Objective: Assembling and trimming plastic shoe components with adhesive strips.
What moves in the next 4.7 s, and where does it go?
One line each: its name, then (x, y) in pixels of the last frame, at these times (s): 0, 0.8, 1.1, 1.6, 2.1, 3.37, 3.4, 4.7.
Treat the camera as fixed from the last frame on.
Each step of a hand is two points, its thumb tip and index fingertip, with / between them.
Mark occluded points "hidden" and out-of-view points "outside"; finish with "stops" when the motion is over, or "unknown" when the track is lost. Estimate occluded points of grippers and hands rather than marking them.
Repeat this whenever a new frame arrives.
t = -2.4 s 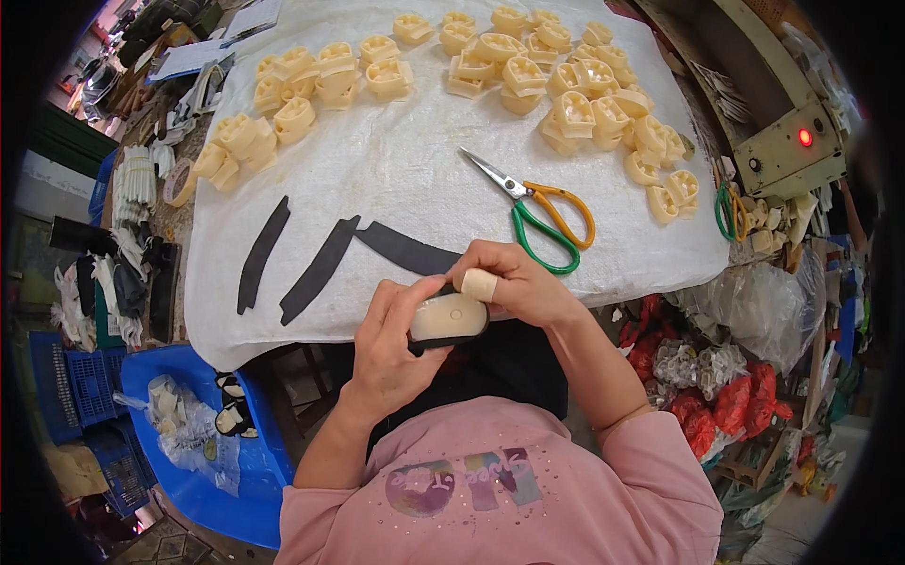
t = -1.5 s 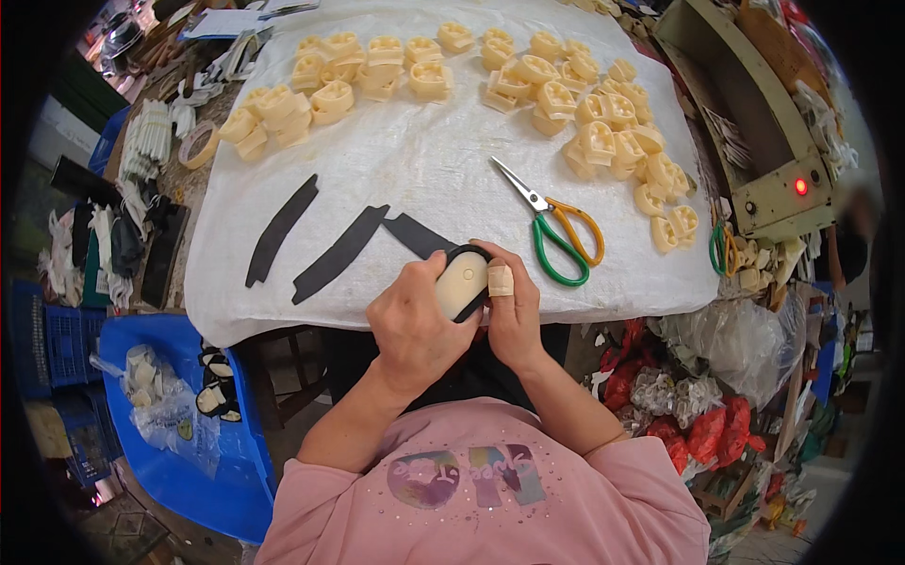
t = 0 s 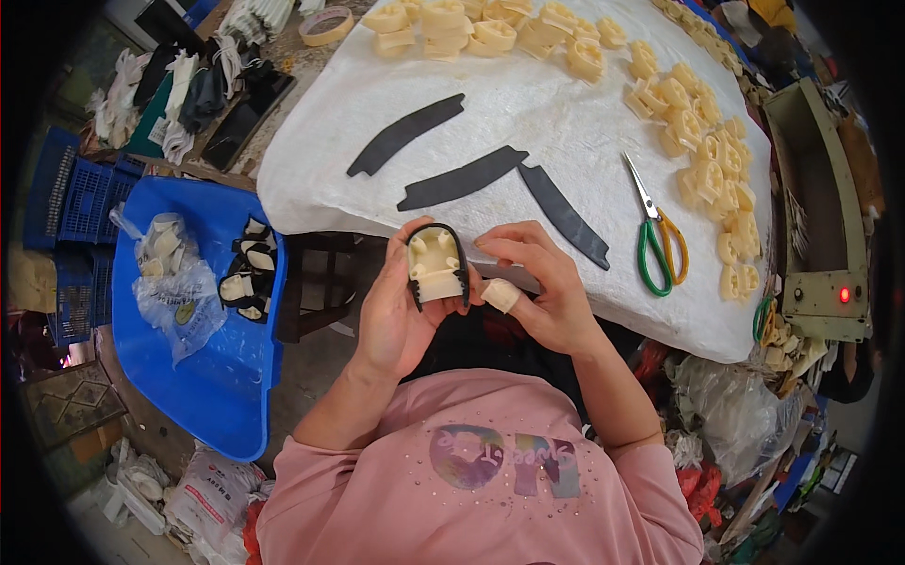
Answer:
cream plastic heel wrapped in black: (437, 266) (484, 283) (489, 282) (492, 274) (501, 273) (528, 283) (529, 281) (530, 293)
left hand: (393, 243)/(435, 218) (463, 260)/(492, 249) (472, 259)/(493, 249) (457, 245)/(495, 235) (458, 242)/(504, 237) (501, 301)/(507, 300) (502, 300)/(508, 298) (511, 298)/(521, 298)
right hand: (484, 290)/(484, 244) (512, 313)/(505, 285) (511, 314)/(516, 299) (532, 288)/(521, 257) (530, 288)/(523, 243) (545, 295)/(541, 257) (545, 294)/(542, 255) (551, 312)/(541, 279)

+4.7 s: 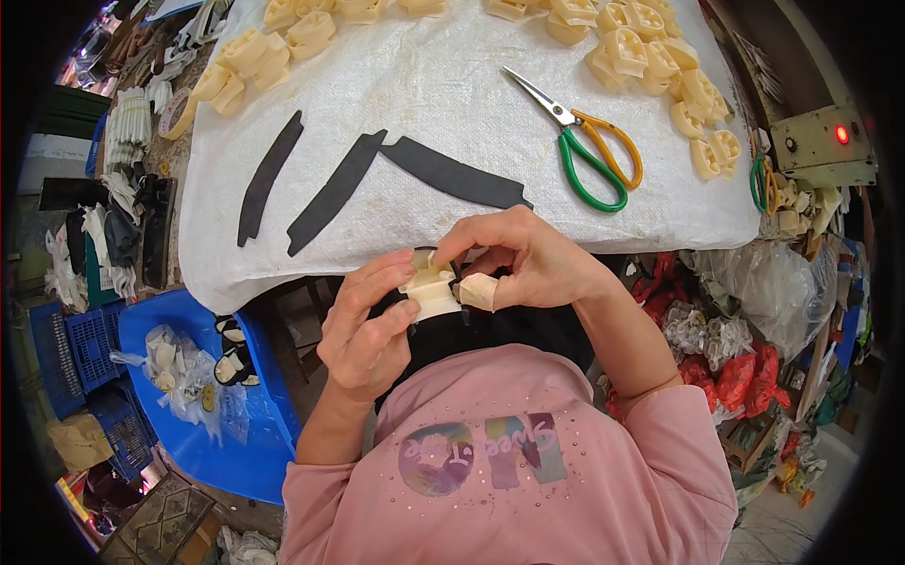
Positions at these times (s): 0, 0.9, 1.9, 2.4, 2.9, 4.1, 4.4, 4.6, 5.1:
cream plastic heel wrapped in black: (430, 287) (206, 350) hidden hidden hidden hidden hidden hidden hidden
curved black adhesive strip: (455, 175) (439, 174) (447, 192) (445, 184) (446, 179) (452, 176) (456, 171) (459, 179) (481, 170)
left hand: (417, 297)/(412, 302) (211, 354)/(206, 357) (415, 241)/(422, 226) (422, 243)/(429, 226) (438, 219)/(442, 195) (457, 202)/(452, 200) (449, 210)/(444, 208) (453, 234)/(453, 225) (442, 191)/(414, 180)
right hand: (465, 295)/(437, 265) (471, 206)/(472, 172) (491, 199)/(487, 196) (491, 200)/(487, 192) (493, 200)/(481, 193) (490, 199)/(472, 190) (492, 183)/(484, 169) (489, 184)/(484, 170) (519, 185)/(516, 165)

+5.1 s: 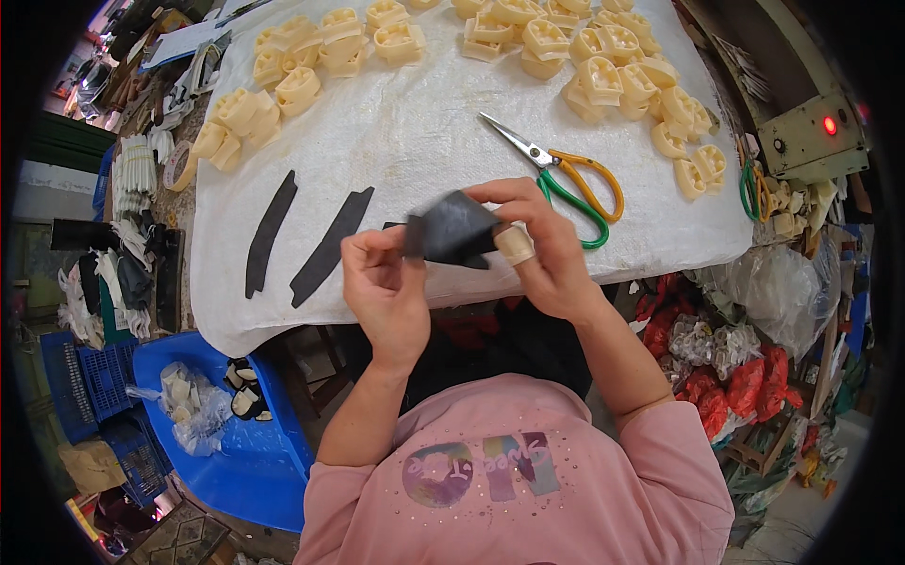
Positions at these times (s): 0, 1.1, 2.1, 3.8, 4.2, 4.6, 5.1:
cream plastic heel block: (598, 82) (598, 82) (598, 82) (636, 136) (643, 152) (497, 287) (477, 290)
curved black adhesive strip: (458, 226) (613, 176) (459, 237) (436, 244) (436, 231) (421, 250) (414, 268)
curved black adhesive strip: (436, 237) (467, 189) stops
curved black adhesive strip: (460, 258) (442, 234) hidden (452, 215) stops
left hand: (425, 247)/(397, 239) (455, 253)/(473, 227) (428, 218)/(467, 209) (410, 237)/(451, 215) (410, 234)/(443, 202) (413, 256)/(455, 223) (414, 276)/(454, 236)
right hand: (495, 236)/(490, 219) (634, 190)/(628, 177) (514, 235)/(501, 204) (647, 165)/(629, 131) (642, 181)/(661, 127) (511, 284)/(523, 259) (501, 278)/(496, 264)

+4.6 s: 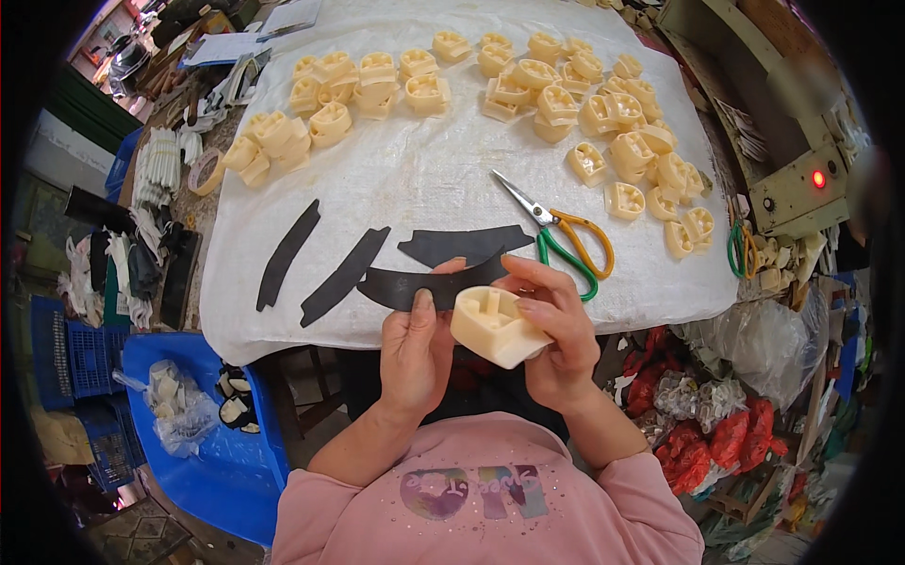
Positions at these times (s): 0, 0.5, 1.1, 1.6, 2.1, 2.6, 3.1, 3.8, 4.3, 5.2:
cream plastic heel block: (496, 325) (478, 326) (478, 308) (479, 301) (475, 293) (482, 320) (479, 339) (454, 305) (486, 316) (483, 328)
curved black adhesive strip: (431, 288) (425, 303) (431, 293) (453, 293) (469, 275) (455, 318) (445, 300) (433, 277) (480, 293) (481, 305)
left hand: (425, 292)/(463, 268) (423, 310)/(462, 279) (408, 302)/(440, 274) (436, 304)/(451, 292) (445, 317)/(448, 283) (470, 323)/(468, 302) (473, 314)/(462, 313) (444, 333)/(446, 324) (472, 344)/(483, 338) (477, 345)/(481, 341)
right hand: (507, 325)/(521, 302) (499, 320)/(498, 305) (491, 317)/(491, 292) (503, 328)/(489, 302) (501, 315)/(486, 292) (504, 337)/(485, 309) (502, 345)/(480, 321) (500, 359)/(499, 334) (532, 309)/(513, 303) (491, 334)/(473, 283)

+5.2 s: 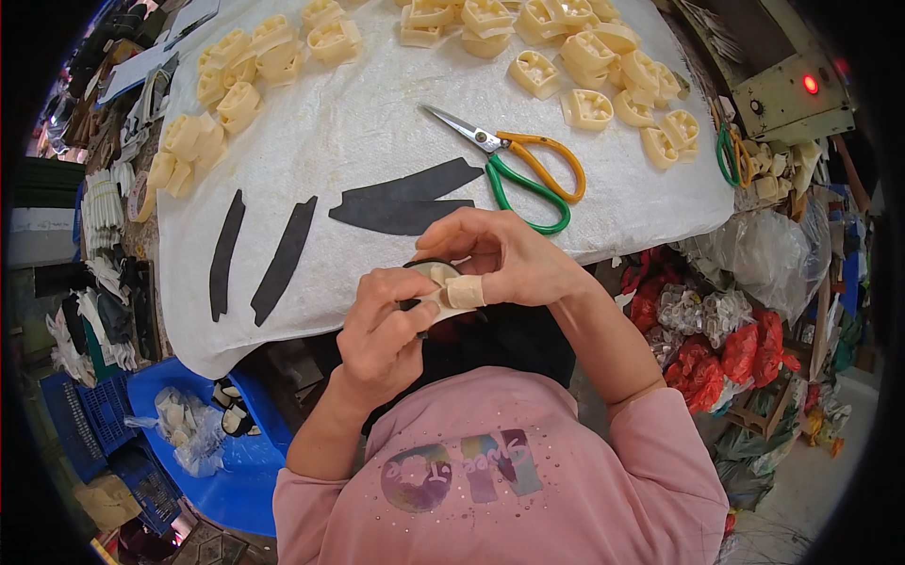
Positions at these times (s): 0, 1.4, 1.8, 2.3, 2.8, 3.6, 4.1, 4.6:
cream plastic heel block: (436, 290) (426, 266) (426, 276) (442, 285) (446, 281) (427, 297) (426, 291) (424, 287)
curved black adhesive strip: (428, 263) (442, 265) (453, 276) (458, 312) (438, 250) (419, 261) (411, 257) (401, 254)
left hand: (434, 309)/(432, 307) (426, 283)/(416, 281) (416, 283)/(402, 272) (435, 281)/(423, 272) (444, 301)/(438, 296) (386, 287)/(411, 227) (382, 274)/(386, 209) (406, 273)/(383, 221)
right hand: (445, 295)/(417, 237) (469, 264)/(458, 243) (468, 261)/(445, 239) (458, 260)/(460, 255) (463, 296)/(433, 226) (441, 289)/(417, 237) (424, 283)/(394, 254) (438, 274)/(407, 239)

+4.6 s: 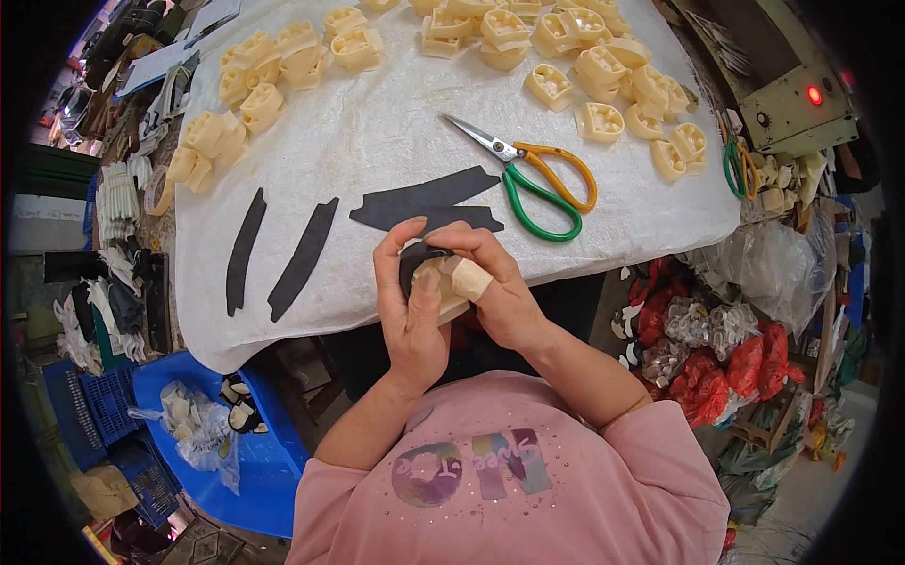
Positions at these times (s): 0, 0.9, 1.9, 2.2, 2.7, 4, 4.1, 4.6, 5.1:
cream plastic heel block: (440, 288) (436, 262) (452, 278) (444, 257) (490, 248) (454, 289) (444, 288) (452, 291) (434, 283)
curved black adhesive strip: (419, 256) (465, 248) (447, 240) (453, 215) (468, 233) (457, 259) (451, 256) (450, 260) (437, 250)
left hand: (423, 274)/(401, 224) (458, 310)/(395, 212) (476, 288)/(430, 249) (462, 261)/(414, 230) (452, 313)/(456, 286) (440, 306)/(442, 305) (428, 302)/(427, 302) (432, 305)/(436, 307) (422, 299)/(416, 301)
right hand: (454, 276)/(425, 241) (443, 293)/(437, 233) (468, 244)/(450, 226) (461, 255)/(458, 207) (491, 218)/(471, 198) (471, 255)/(435, 262) (486, 280)/(446, 251) (478, 311)/(461, 289) (469, 264)/(442, 252)

